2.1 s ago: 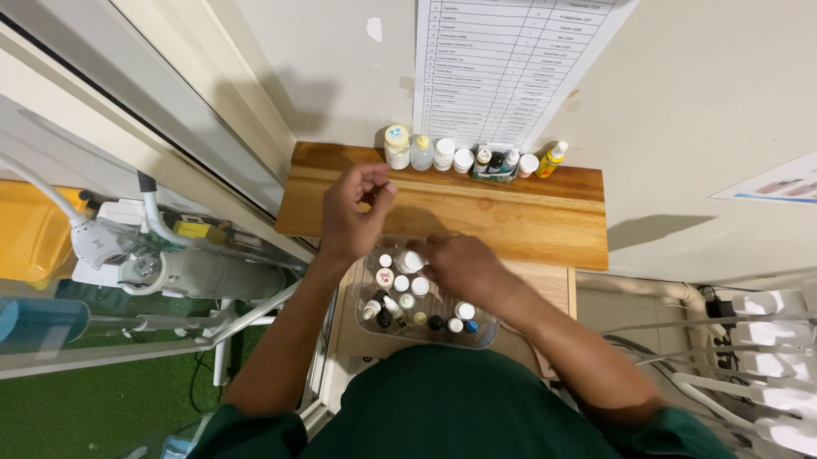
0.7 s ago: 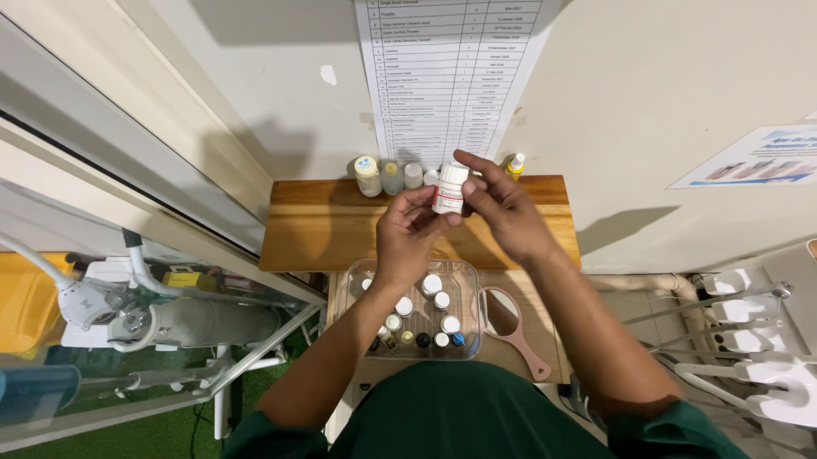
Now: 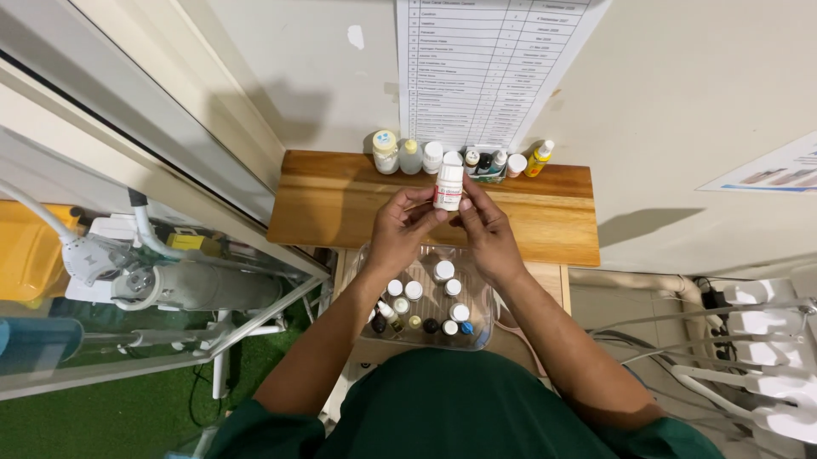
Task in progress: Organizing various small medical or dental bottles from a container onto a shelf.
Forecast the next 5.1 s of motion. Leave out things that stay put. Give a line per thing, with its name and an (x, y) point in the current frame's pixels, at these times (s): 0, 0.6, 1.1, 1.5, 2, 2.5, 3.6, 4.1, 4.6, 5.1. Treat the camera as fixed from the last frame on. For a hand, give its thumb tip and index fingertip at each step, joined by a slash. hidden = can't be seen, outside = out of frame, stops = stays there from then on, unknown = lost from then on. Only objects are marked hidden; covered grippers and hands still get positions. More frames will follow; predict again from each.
white bottle with red-printed label: (448, 187) (448, 189) (449, 188) (449, 188) (448, 188) (449, 189) (487, 209) (560, 183) (550, 181) (448, 184)
left hand: (442, 214)/(435, 196) (442, 216)/(434, 197) (442, 216)/(435, 196) (442, 216)/(435, 198) (442, 216)/(436, 197) (441, 216)/(435, 196) (461, 239)/(456, 217) (425, 248)/(421, 239) (414, 249)/(410, 241) (408, 248)/(405, 239)
right hand: (462, 203)/(458, 173) (463, 204)/(458, 175) (464, 203)/(458, 175) (464, 204)/(458, 175) (465, 203)/(459, 175) (464, 203)/(458, 175) (485, 227)/(496, 200) (552, 191)/(573, 178) (538, 187)/(558, 175) (437, 198)/(449, 171)

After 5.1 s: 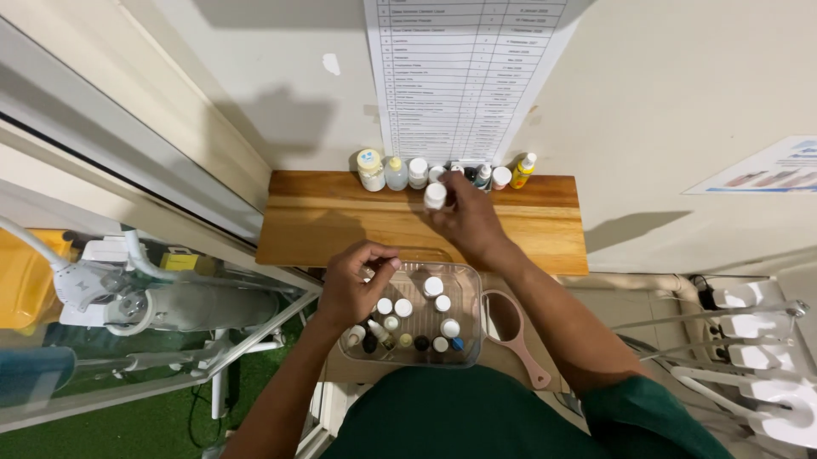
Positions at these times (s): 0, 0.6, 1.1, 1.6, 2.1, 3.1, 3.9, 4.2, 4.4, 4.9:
white bottle with red-printed label: (435, 198) (373, 196) stops
small white bottle with cream cap: hidden (366, 302) (366, 302) (366, 302) hidden hidden (402, 247) stops
left hand: (396, 264)/(393, 255) (369, 260)/(364, 252) (367, 281)/(364, 269) (356, 298)/(354, 291) (369, 303)/(362, 291) (363, 292)/(363, 287) (394, 259)/(395, 229) (401, 255)/(406, 233) (405, 256)/(407, 234) (393, 248)/(406, 220)
right hand: (424, 213)/(436, 184) (369, 210)/(373, 181) (370, 210)/(378, 178) (398, 303)/(395, 292) (401, 314)/(394, 297) (410, 315)/(398, 297) (397, 272)/(407, 240) (403, 265)/(416, 236) (402, 266)/(412, 236) (409, 268)/(414, 215)

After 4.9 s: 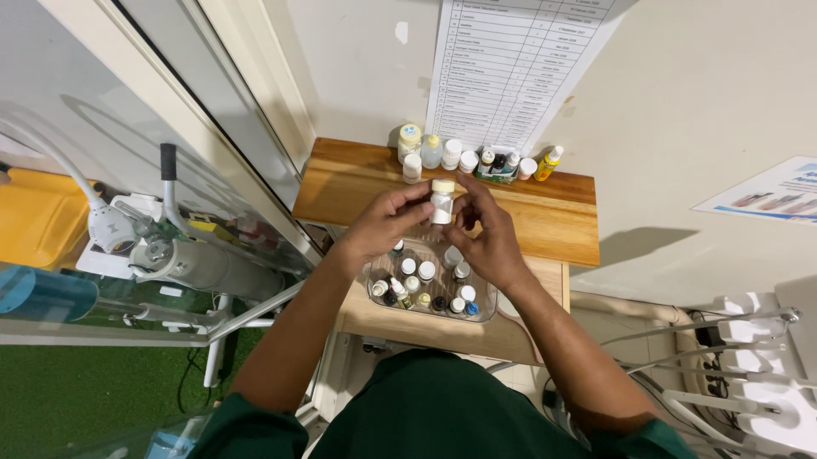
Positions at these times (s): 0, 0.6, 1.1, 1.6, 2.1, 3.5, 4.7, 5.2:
small white bottle with cream cap: (442, 201) (445, 198) (448, 198) (446, 199) (449, 199) (410, 205) (388, 143) (387, 143)
left hand: (431, 208)/(444, 185) (433, 211)/(448, 185) (432, 211)/(445, 185) (433, 214)/(450, 187) (441, 218)/(453, 188) (411, 228)/(410, 204) (391, 154)/(383, 142) (385, 161)/(381, 144)
right hand: (444, 227)/(459, 175) (451, 224)/(458, 176) (445, 227)/(453, 177) (445, 229)/(452, 175) (451, 226)/(453, 174) (438, 251)/(439, 219) (475, 259)/(476, 252) (475, 262)/(473, 253)

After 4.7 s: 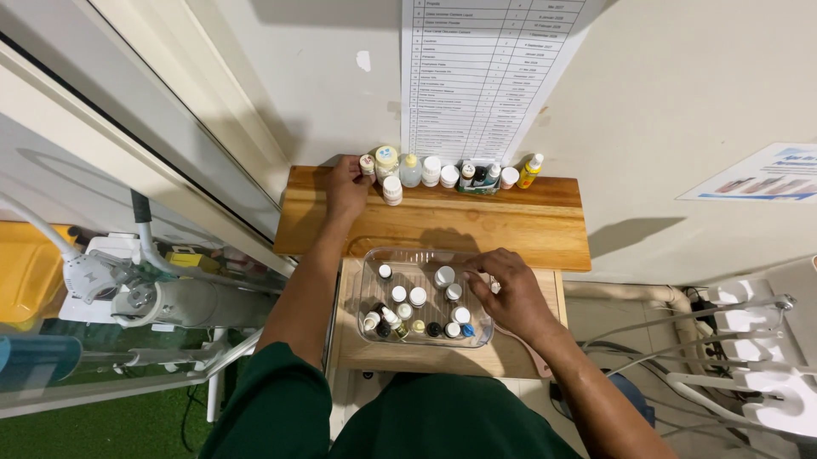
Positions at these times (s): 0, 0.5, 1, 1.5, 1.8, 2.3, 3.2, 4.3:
white bottle with pink label: (444, 277) (444, 277) (443, 282) (436, 267) (457, 231) (461, 213) (461, 186) (467, 181)
left hand: (373, 173)/(364, 161) (368, 180)/(362, 164) (361, 184)/(354, 163) (396, 229)/(397, 214) (436, 241)/(450, 230) (457, 241)/(452, 210) (459, 209)/(454, 184) (465, 209)/(459, 181)
right hand: (469, 278)/(469, 271) (469, 281)/(466, 272) (444, 287)/(444, 277) (449, 278)/(444, 257) (473, 224)/(462, 206) (476, 202)/(463, 189) (474, 206)/(469, 179) (483, 203)/(476, 175)

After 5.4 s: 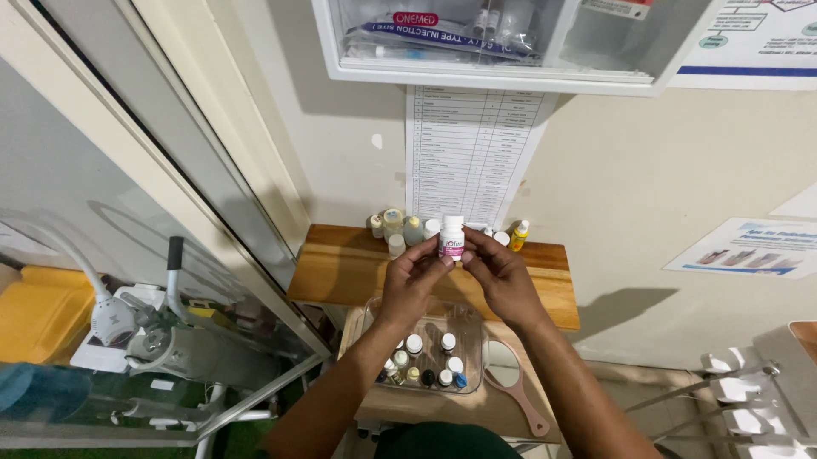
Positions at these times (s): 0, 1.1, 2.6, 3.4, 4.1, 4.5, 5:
white bottle with pink label: (451, 238) (447, 246) (529, 247) (523, 243) stops
brown glass bottle with red and white label: (447, 346) (447, 346) (447, 346) (448, 347) (459, 288) (453, 281) (445, 278)
white screw cap of the brown bottle: (448, 340) (448, 340) (448, 340) (449, 343) (451, 269) (449, 262) (448, 259)
left hand: (447, 260)/(445, 238) (434, 262)/(446, 249) (382, 312)/(381, 296) (445, 353)/(458, 338) (445, 280)/(456, 261) (440, 270)/(452, 249) (437, 262)/(451, 247)
right hand: (465, 257)/(460, 232) (453, 267)/(457, 242) (522, 253)/(537, 245) (472, 330)/(474, 320) (453, 307)/(464, 285) (444, 300)/(463, 282) (439, 296)/(457, 282)

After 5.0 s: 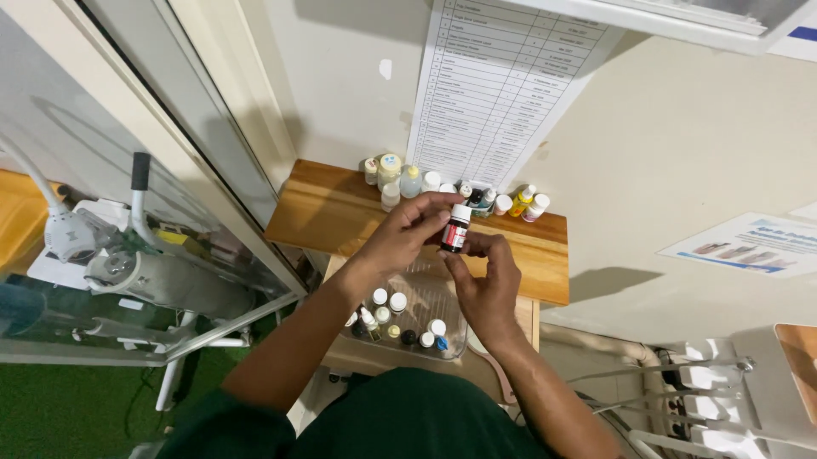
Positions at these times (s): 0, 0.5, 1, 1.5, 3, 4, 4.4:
brown glass bottle with red and white label: (454, 233) (448, 240) (456, 226) (464, 230) (453, 236) (463, 223) (467, 223)
white screw cap of the brown bottle: (461, 213) (467, 231) (474, 218) (478, 221) (476, 219) (516, 212) (494, 216)
left hand: (447, 215)/(464, 201) (447, 219)/(464, 219) (442, 232)/(456, 219) (444, 233)/(461, 231) (436, 225)/(455, 259) (454, 238)/(460, 215) (456, 238)/(458, 223)
right hand: (444, 252)/(466, 240) (434, 260)/(470, 219) (465, 235)/(476, 202) (480, 220)/(479, 216) (485, 226)/(475, 221) (515, 223)/(514, 209) (489, 221)/(482, 210)

